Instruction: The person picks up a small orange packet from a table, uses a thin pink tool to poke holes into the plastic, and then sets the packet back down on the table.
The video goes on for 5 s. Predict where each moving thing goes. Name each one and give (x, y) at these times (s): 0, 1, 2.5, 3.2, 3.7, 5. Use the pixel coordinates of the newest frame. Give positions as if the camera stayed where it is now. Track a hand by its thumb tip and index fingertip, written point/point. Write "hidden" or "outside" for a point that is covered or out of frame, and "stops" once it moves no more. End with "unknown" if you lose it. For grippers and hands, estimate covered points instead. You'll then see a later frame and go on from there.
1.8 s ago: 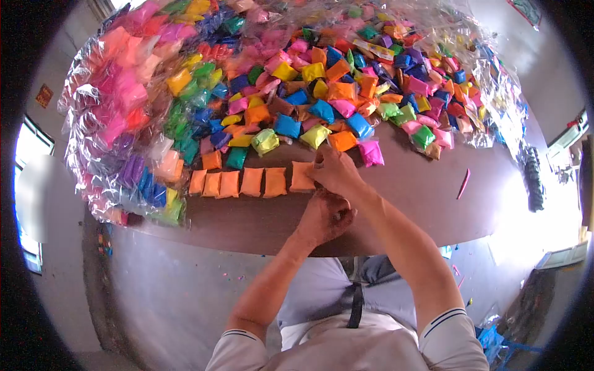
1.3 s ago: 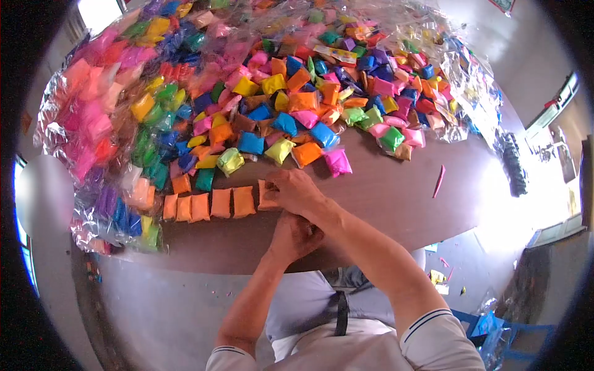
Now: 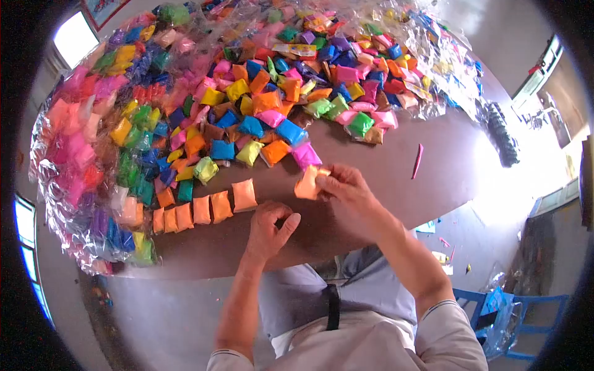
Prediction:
light orange clay packet with crinkled edge: (310, 183) (337, 207) (357, 212) (367, 209) (360, 210) (344, 212)
thin pink plastic tool: (418, 160) (418, 160) (411, 184) (381, 194) (368, 193) (368, 210)
left hand: (300, 217)/(290, 219) (335, 221)/(330, 213) (355, 221)/(345, 218) (362, 228)/(351, 222) (357, 220)/(351, 216) (351, 223)/(347, 210)
right hand: (323, 176)/(313, 180) (342, 212)/(338, 206) (412, 189)/(410, 187) (377, 207)/(375, 190) (373, 212)/(365, 188) (359, 220)/(354, 203)

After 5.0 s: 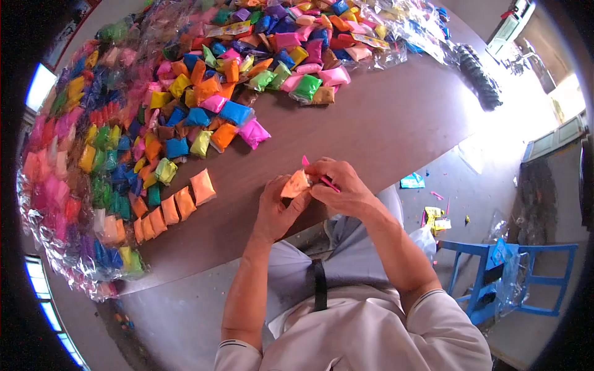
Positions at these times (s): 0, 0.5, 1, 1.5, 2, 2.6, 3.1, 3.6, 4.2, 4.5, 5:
light orange clay packet with crinkled edge: (296, 185) (290, 182) (281, 179) (287, 180) (283, 179) (290, 181) (291, 183) (295, 185) stops
thin pink plastic tool: (322, 178) (326, 183) (404, 182) (350, 196) (359, 187) (465, 171) (339, 198) (339, 181) (321, 174) (341, 171) (401, 171)
left hand: (306, 195)/(301, 182) (290, 180)/(297, 177) (277, 179)/(288, 175) (284, 180)/(293, 180) (278, 180)/(288, 175) (289, 182)/(295, 182) (294, 185)/(299, 183) (298, 187)/(298, 183) (299, 189)/(300, 186) (300, 190)/(298, 188) (297, 189)/(297, 191)
right hand: (312, 190)/(305, 173) (313, 184)/(312, 179) (387, 165)/(389, 155) (330, 195)/(335, 192) (343, 179)/(345, 182) (458, 158)/(464, 148) (320, 195)/(313, 186) (329, 180)/(327, 172) (302, 174)/(302, 175) (319, 166)/(320, 171) (389, 162)/(388, 160)

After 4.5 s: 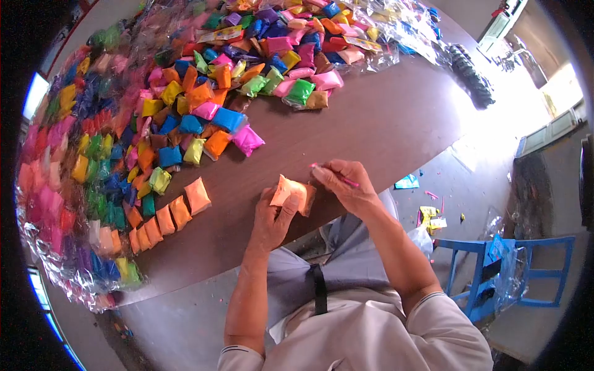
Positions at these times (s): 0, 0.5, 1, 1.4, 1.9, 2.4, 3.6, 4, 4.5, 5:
light orange clay packet with crinkled edge: (293, 195) (293, 195) (299, 199) (296, 194) (296, 196) (297, 202) (308, 210) (299, 211) (302, 200) (305, 204)
thin pink plastic tool: (337, 176) (397, 174) (371, 190) (316, 181) (313, 177) (314, 192) (303, 188) (307, 197) (324, 174) (314, 176)
left hand: (296, 197)/(295, 195) (294, 196)/(293, 198) (305, 202)/(298, 196) (305, 201)/(297, 200) (305, 205)/(302, 199) (308, 211)/(290, 187) (309, 208)/(289, 188) (315, 216)/(302, 193) (311, 206)/(303, 198) (312, 206)/(305, 199)
right hand: (315, 172)/(316, 177) (385, 165)/(383, 163) (355, 192)/(359, 175) (304, 190)/(302, 178) (296, 195)/(295, 186) (304, 204)/(302, 194) (313, 227)/(306, 196) (305, 208)/(298, 200) (305, 189)/(308, 175) (298, 189)/(303, 183)

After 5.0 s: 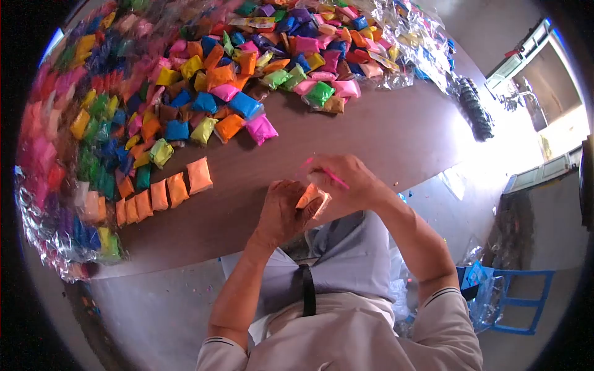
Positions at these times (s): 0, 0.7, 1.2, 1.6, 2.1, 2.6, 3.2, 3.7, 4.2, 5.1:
light orange clay packet with crinkled edge: (313, 199) (302, 195) (315, 197) (315, 200) (318, 199) (318, 203) (322, 190) (311, 187) (295, 190) (287, 186)
thin pink plastic tool: (329, 173) (340, 197) (348, 195) (329, 187) (346, 174) (353, 180) (356, 191) (353, 189) (334, 197) (336, 196)
left hand: (320, 203)/(313, 195) (310, 200)/(306, 196) (321, 206)/(314, 197) (319, 205)/(309, 192) (320, 204)/(312, 196) (322, 206)/(312, 201) (313, 205)/(307, 195) (297, 192)/(294, 205) (303, 193)/(307, 190) (288, 183)/(296, 183)
right hand: (312, 183)/(317, 178) (322, 204)/(322, 194) (329, 207)/(331, 190) (318, 199)/(313, 185) (335, 180)/(329, 179) (331, 190)/(333, 179) (342, 200)/(344, 184) (336, 197)/(339, 175) (315, 203)/(319, 178) (318, 190)/(308, 189)

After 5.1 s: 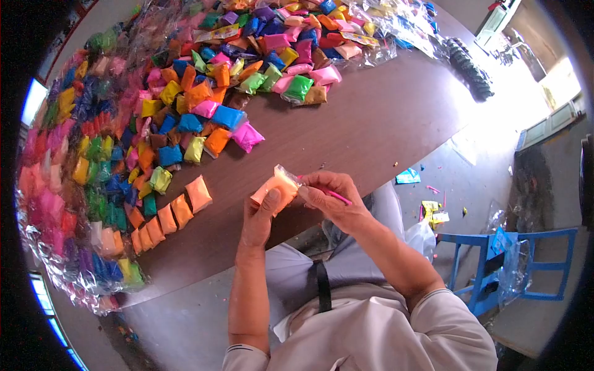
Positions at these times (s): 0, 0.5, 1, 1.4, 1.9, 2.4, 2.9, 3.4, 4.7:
light orange clay packet with crinkled edge: (276, 190) (292, 196) (278, 188) (276, 188) (280, 186) (277, 188) (285, 192) (290, 208) (304, 203)
thin pink plastic tool: (327, 191) (323, 176) (335, 185) (326, 190) (327, 197) (344, 178) (327, 190) (314, 210) (344, 178)
left hand: (274, 188)/(286, 185) (303, 198)/(302, 195) (273, 191)/(283, 183) (274, 190)/(285, 182) (282, 191)/(289, 185) (275, 191)/(284, 186) (275, 193)/(294, 192) (278, 193)/(293, 188) (308, 203)/(299, 199)
right hand: (305, 190)/(298, 189) (303, 182)/(300, 182) (310, 180)/(303, 182) (301, 194)/(301, 191) (304, 195)/(308, 188) (325, 166)/(311, 168) (311, 195)/(307, 181) (310, 216)/(299, 203) (322, 179)/(320, 168)

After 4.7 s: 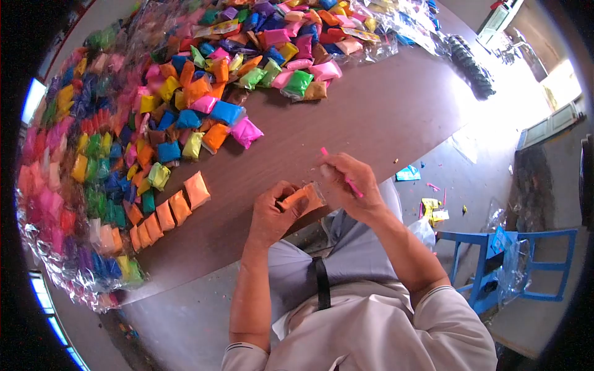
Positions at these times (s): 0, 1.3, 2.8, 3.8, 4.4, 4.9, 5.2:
light orange clay packet with crinkled edge: (303, 199) (295, 201) (298, 204) (287, 189) stops
thin pink plastic tool: (343, 174) (320, 183) (312, 187) (327, 184) (335, 173) (345, 184) (347, 177)
left hand: (307, 199)/(298, 195) (308, 199)/(300, 193) (317, 209)/(304, 195) (282, 193)/(287, 188) (276, 185)/(285, 184) stops
right hand: (322, 175)/(320, 164) (314, 198)/(309, 187) (300, 198)/(305, 188) (308, 185)/(304, 190) (350, 165)/(326, 167) (334, 181)/(326, 181) (338, 169)/(332, 176)

